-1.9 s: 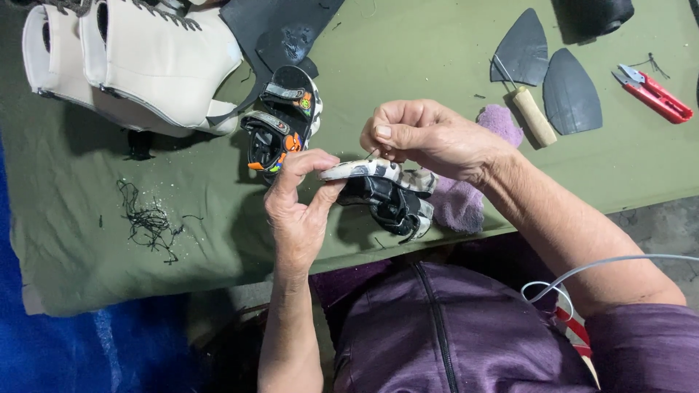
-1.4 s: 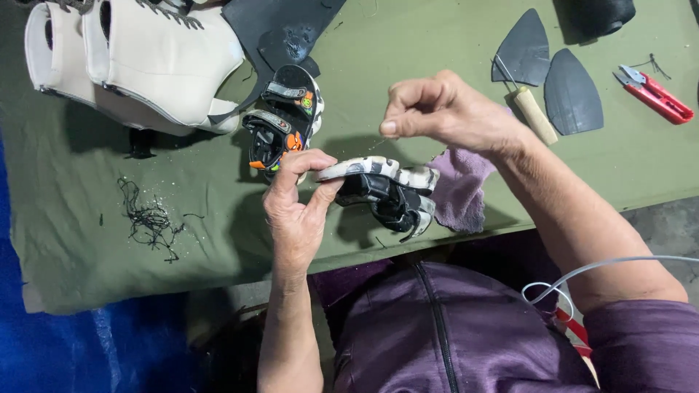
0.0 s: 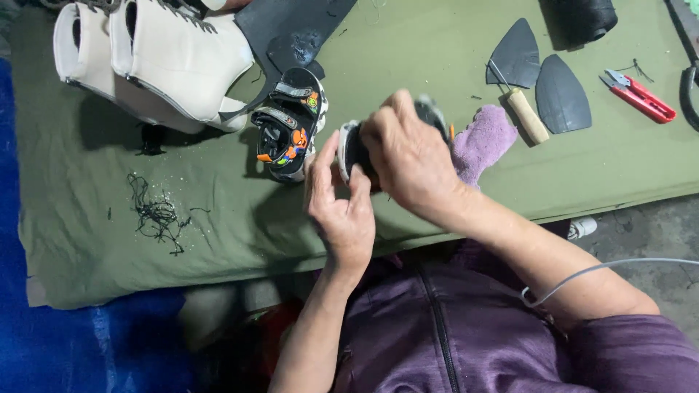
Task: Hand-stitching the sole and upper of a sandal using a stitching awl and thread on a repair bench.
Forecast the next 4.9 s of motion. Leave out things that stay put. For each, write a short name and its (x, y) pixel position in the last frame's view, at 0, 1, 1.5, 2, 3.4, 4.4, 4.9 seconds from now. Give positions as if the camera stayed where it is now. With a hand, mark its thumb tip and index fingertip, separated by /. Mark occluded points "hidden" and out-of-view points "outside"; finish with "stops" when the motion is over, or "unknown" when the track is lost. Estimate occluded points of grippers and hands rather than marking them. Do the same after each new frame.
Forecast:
child's black sandal with camouflage sole: (393, 144) (411, 135) (424, 134) (412, 130) (413, 127) (401, 131) (400, 135)
black stitching thread: hidden hidden hidden hidden (373, 148) (356, 160) (336, 150)
left hand: (352, 165)/(336, 132) (366, 154)/(366, 157) (365, 157)/(368, 163) (364, 158)/(368, 168) (376, 156)/(369, 157) (360, 161)/(356, 161) (339, 161)/(342, 162)
right hand: (367, 138)/(374, 134) (410, 189)/(423, 157) (425, 193)/(420, 179) (392, 159)/(393, 161) (423, 193)/(444, 141) (430, 183)/(435, 185) (395, 161)/(396, 176)

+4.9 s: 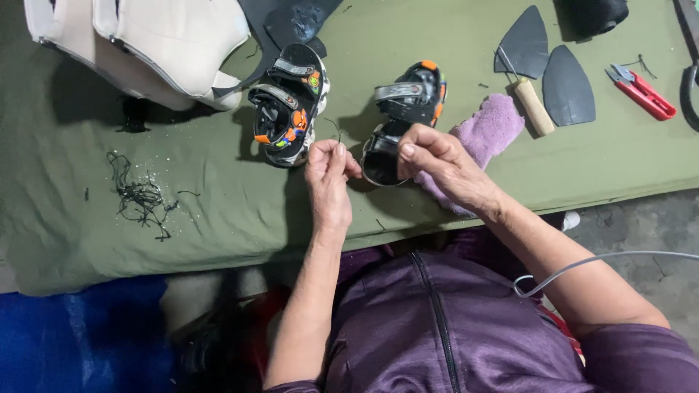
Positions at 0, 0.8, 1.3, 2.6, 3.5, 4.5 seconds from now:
child's black sandal with camouflage sole: (404, 120) (406, 121) (402, 113) (400, 101) (424, 99) (411, 112)
black stitching thread: (337, 133) (334, 148) (350, 148) (361, 61) (392, 56) (376, 106)
left hand: (338, 146)/(341, 147) (360, 163)/(363, 156) (359, 153)/(360, 156) (373, 65)/(378, 68) (369, 50)/(369, 53) (341, 75)/(347, 87)
right hand: (401, 147)/(400, 162) (294, 115)/(304, 123) (363, 168)/(374, 157) (400, 69)/(385, 60) (432, 48)/(434, 59) (410, 117)/(408, 125)

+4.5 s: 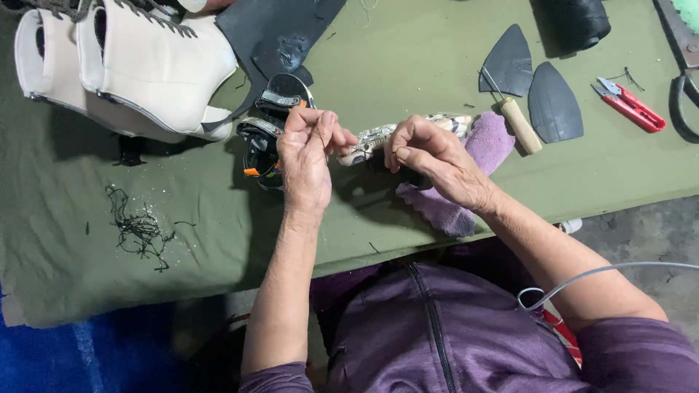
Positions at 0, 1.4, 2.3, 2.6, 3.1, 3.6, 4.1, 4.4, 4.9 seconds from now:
child's black sandal with camouflage sole: (399, 142) (406, 137) (409, 147) (407, 149) (426, 136) (425, 131) (429, 130) stops
black stitching thread: (363, 140) (335, 138) (373, 166) (366, 165) (365, 152) (364, 141) stops
left hand: (327, 111)/(333, 122) (356, 149)/(359, 149) (364, 178)/(369, 176) (360, 179)/(367, 174) (358, 176)/(361, 178) (374, 154)/(372, 152) (373, 161)/(378, 162) (373, 158)/(377, 156) (373, 152)/(368, 151)
right hand: (396, 151)/(395, 157) (388, 168)/(384, 155) (386, 155)/(394, 173) (374, 154)/(385, 163) (339, 149)/(348, 150) (384, 141)/(390, 144) (373, 155)/(380, 154) (377, 147)/(386, 146) (383, 146)/(381, 149)

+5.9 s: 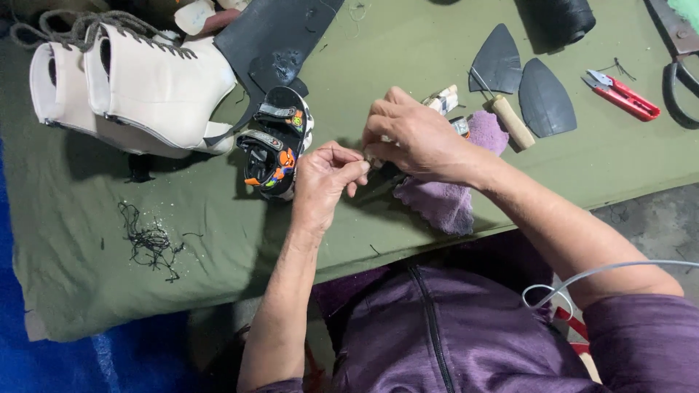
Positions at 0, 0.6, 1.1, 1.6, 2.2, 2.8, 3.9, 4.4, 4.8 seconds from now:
child's black sandal with camouflage sole: (421, 126) (414, 133) (415, 137) (415, 135) (409, 138) (407, 138) (410, 138) (417, 140) (419, 143)
black stitching thread: (366, 157) (358, 152) (365, 156) (368, 158) (365, 151) (364, 141) (354, 146) (367, 143) (373, 148)
left hand: (369, 166)/(362, 162) (360, 159)/(354, 159) (366, 160)/(348, 143) (360, 159)/(348, 134) (359, 160)/(342, 141) (354, 154)/(339, 146) (360, 151)/(342, 139) (366, 157)/(349, 142) (368, 156)/(358, 146)
right hand: (366, 153)/(375, 145) (365, 168)/(372, 160) (372, 161)/(379, 158) (387, 170)/(384, 171) (374, 159)/(381, 155) (391, 149)/(394, 159) (390, 151)/(397, 154) (390, 172)/(393, 169) (385, 178)/(386, 181)

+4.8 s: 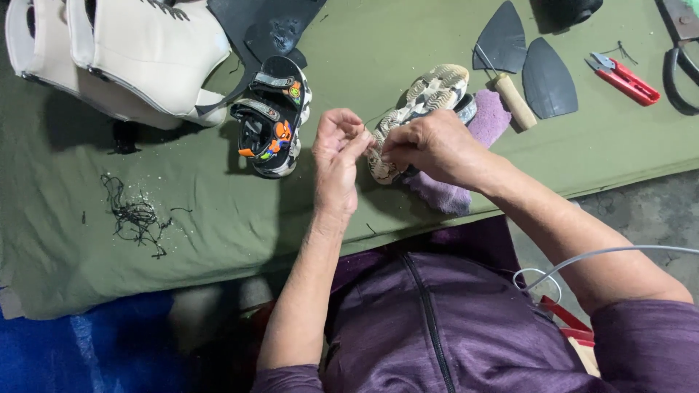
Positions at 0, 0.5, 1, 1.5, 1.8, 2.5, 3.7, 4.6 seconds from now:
black stitching thread: (374, 122) (372, 158) (367, 151) (381, 145) (388, 155) (385, 147) (390, 153) (363, 148)
left hand: (369, 131)/(358, 120) (397, 176)/(384, 170) (388, 158)/(385, 160) (327, 156)/(323, 156) (394, 164)/(390, 159) (385, 156)/(384, 155) (388, 156)/(387, 161) (379, 157)/(372, 157)
right hand: (385, 154)/(386, 158) (384, 155)/(374, 154) (387, 146)/(390, 147) (387, 142)/(391, 148) (390, 142)/(390, 141) stops

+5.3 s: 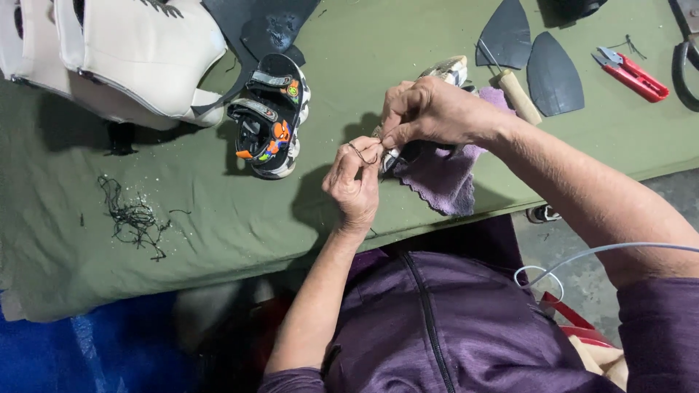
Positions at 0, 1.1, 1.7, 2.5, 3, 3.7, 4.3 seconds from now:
child's black sandal with camouflage sole: (423, 118) (419, 115) (424, 108) (426, 103) (402, 103) (421, 122) (422, 114)
black stitching thread: (365, 155) (362, 151) (387, 143) (387, 118) (367, 94) hidden hidden
red thread snips: (633, 75) (633, 75) (633, 75) (633, 75) (633, 75) (617, 72) (634, 82)
left hand: (378, 143)/(379, 154) (373, 149)/(375, 152) (368, 148)/(371, 151) (378, 124)/(383, 131) (320, 76)/(317, 84) (345, 202)/(343, 195) (391, 129)/(384, 134)
right hand: (380, 147)/(390, 145) (407, 128)/(411, 130) (454, 130)/(446, 137) (410, 133)/(421, 144) (409, 68)/(408, 77) (602, 81)/(616, 64) (651, 80)/(645, 67)

